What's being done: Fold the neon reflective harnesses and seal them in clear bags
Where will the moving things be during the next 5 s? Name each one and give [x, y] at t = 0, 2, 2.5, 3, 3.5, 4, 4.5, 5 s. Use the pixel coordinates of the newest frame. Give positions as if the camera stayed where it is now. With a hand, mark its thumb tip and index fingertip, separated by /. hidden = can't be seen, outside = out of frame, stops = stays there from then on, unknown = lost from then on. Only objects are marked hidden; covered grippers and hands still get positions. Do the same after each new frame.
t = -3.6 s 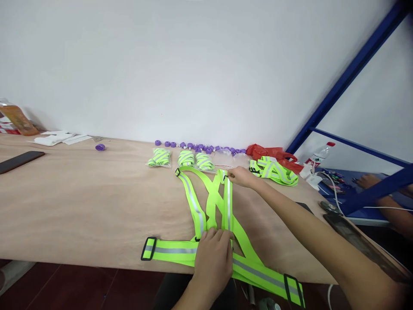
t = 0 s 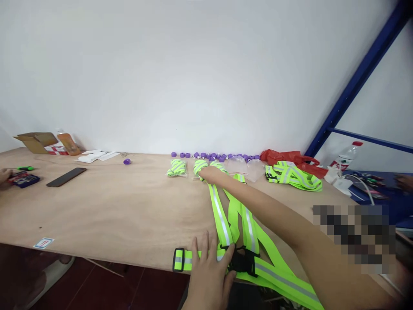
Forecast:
neon reflective harness: [237, 237] [240, 209] [239, 216] [238, 230] [237, 234] [237, 235] [240, 239] [240, 240]
right hand: [201, 183]/[200, 177] [226, 168]/[220, 160] [226, 169]/[223, 166] [226, 174]/[226, 172] [229, 178]/[228, 174] [225, 181]/[224, 176] stops

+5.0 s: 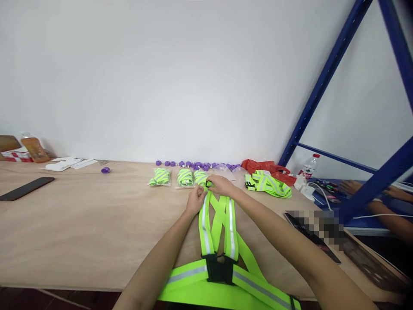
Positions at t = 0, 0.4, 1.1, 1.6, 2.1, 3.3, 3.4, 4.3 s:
left hand: [207, 189]/[206, 190] [207, 189]/[208, 191] [207, 191]/[208, 193] [206, 190]/[207, 192] [206, 191]/[207, 193] [208, 193]/[207, 195] [208, 193]/[207, 195] [155, 284]/[165, 257]
right hand: [208, 188]/[206, 182] [211, 186]/[206, 180] [211, 185]/[207, 179] [210, 185]/[207, 178] [210, 186]/[206, 180] [209, 188]/[206, 181] [208, 187]/[205, 181] [257, 228]/[250, 214]

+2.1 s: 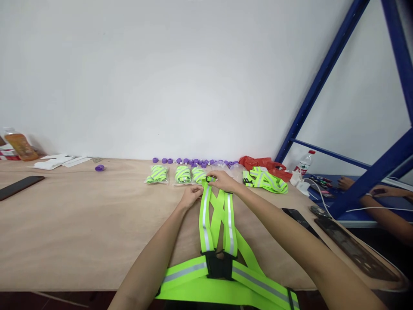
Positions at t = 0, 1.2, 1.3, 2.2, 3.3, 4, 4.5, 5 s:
left hand: [205, 188]/[205, 190] [207, 190]/[206, 192] [207, 190]/[206, 192] [154, 284]/[164, 256] [154, 280]/[162, 258] [145, 272]/[156, 252] [141, 277]/[156, 256] outside/[241, 280]
right hand: [209, 183]/[205, 177] [207, 185]/[204, 178] [207, 184]/[204, 178] [256, 225]/[250, 210] [291, 306]/[279, 288] [281, 270]/[268, 260] [281, 279]/[269, 271] [235, 245]/[224, 240]

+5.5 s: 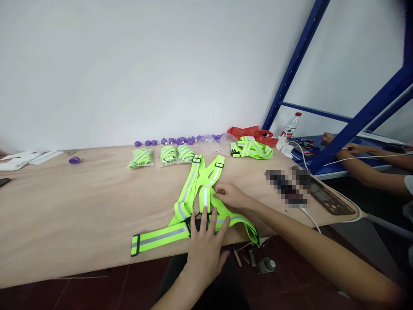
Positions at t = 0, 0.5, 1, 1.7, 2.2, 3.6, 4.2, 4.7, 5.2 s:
neon reflective harness: [203, 208] [199, 205] [200, 206] [200, 207] [206, 205] [205, 204] [205, 202] [208, 204] [209, 215]
left hand: [228, 248]/[230, 217] [229, 248]/[224, 212] [154, 244]/[165, 225] [140, 231]/[136, 214] [221, 217]/[220, 203] [239, 273]/[238, 264] [202, 247]/[206, 229] [201, 241]/[203, 235] [198, 253]/[203, 244]
right hand: [214, 195]/[219, 199] [228, 193]/[225, 185] [251, 218]/[239, 208] [191, 254]/[183, 230] [218, 256]/[203, 245] [186, 242]/[178, 229] [213, 234]/[206, 215] [221, 236]/[211, 221] [221, 247]/[213, 234]

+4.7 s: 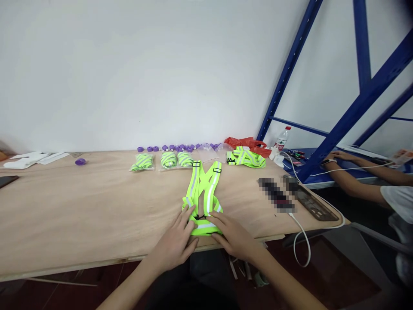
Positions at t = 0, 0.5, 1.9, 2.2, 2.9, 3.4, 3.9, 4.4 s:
neon reflective harness: [203, 204] [204, 215] [207, 214] [206, 225] [204, 210] [200, 214] [203, 223] [200, 219]
left hand: [195, 237]/[197, 232] [192, 249]/[197, 240] [198, 247]/[204, 223] [191, 252]/[206, 238] [196, 208]/[198, 205] [195, 241]/[198, 217] [194, 243]/[197, 227] [193, 212]/[180, 194]
right hand: [214, 234]/[205, 220] [213, 245]/[206, 232] [215, 243]/[209, 220] [223, 251]/[212, 235] [214, 211]/[208, 205] [212, 242]/[208, 220] [222, 241]/[218, 223] [212, 215]/[211, 204]

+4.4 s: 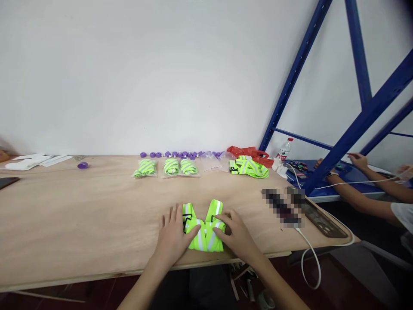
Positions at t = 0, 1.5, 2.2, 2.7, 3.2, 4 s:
neon reflective harness: [203, 231] [209, 237] [211, 237] [205, 237] [207, 237] [209, 236]
left hand: [196, 223]/[183, 203] [201, 255]/[207, 238] [201, 256]/[207, 241] [204, 248]/[206, 238] [205, 251]/[210, 230] [201, 247]/[214, 238]
right hand: [216, 227]/[214, 216] [210, 228]/[208, 232] [217, 220]/[207, 206] [213, 227]/[202, 223] [218, 241]/[205, 245] [217, 240]/[216, 217]

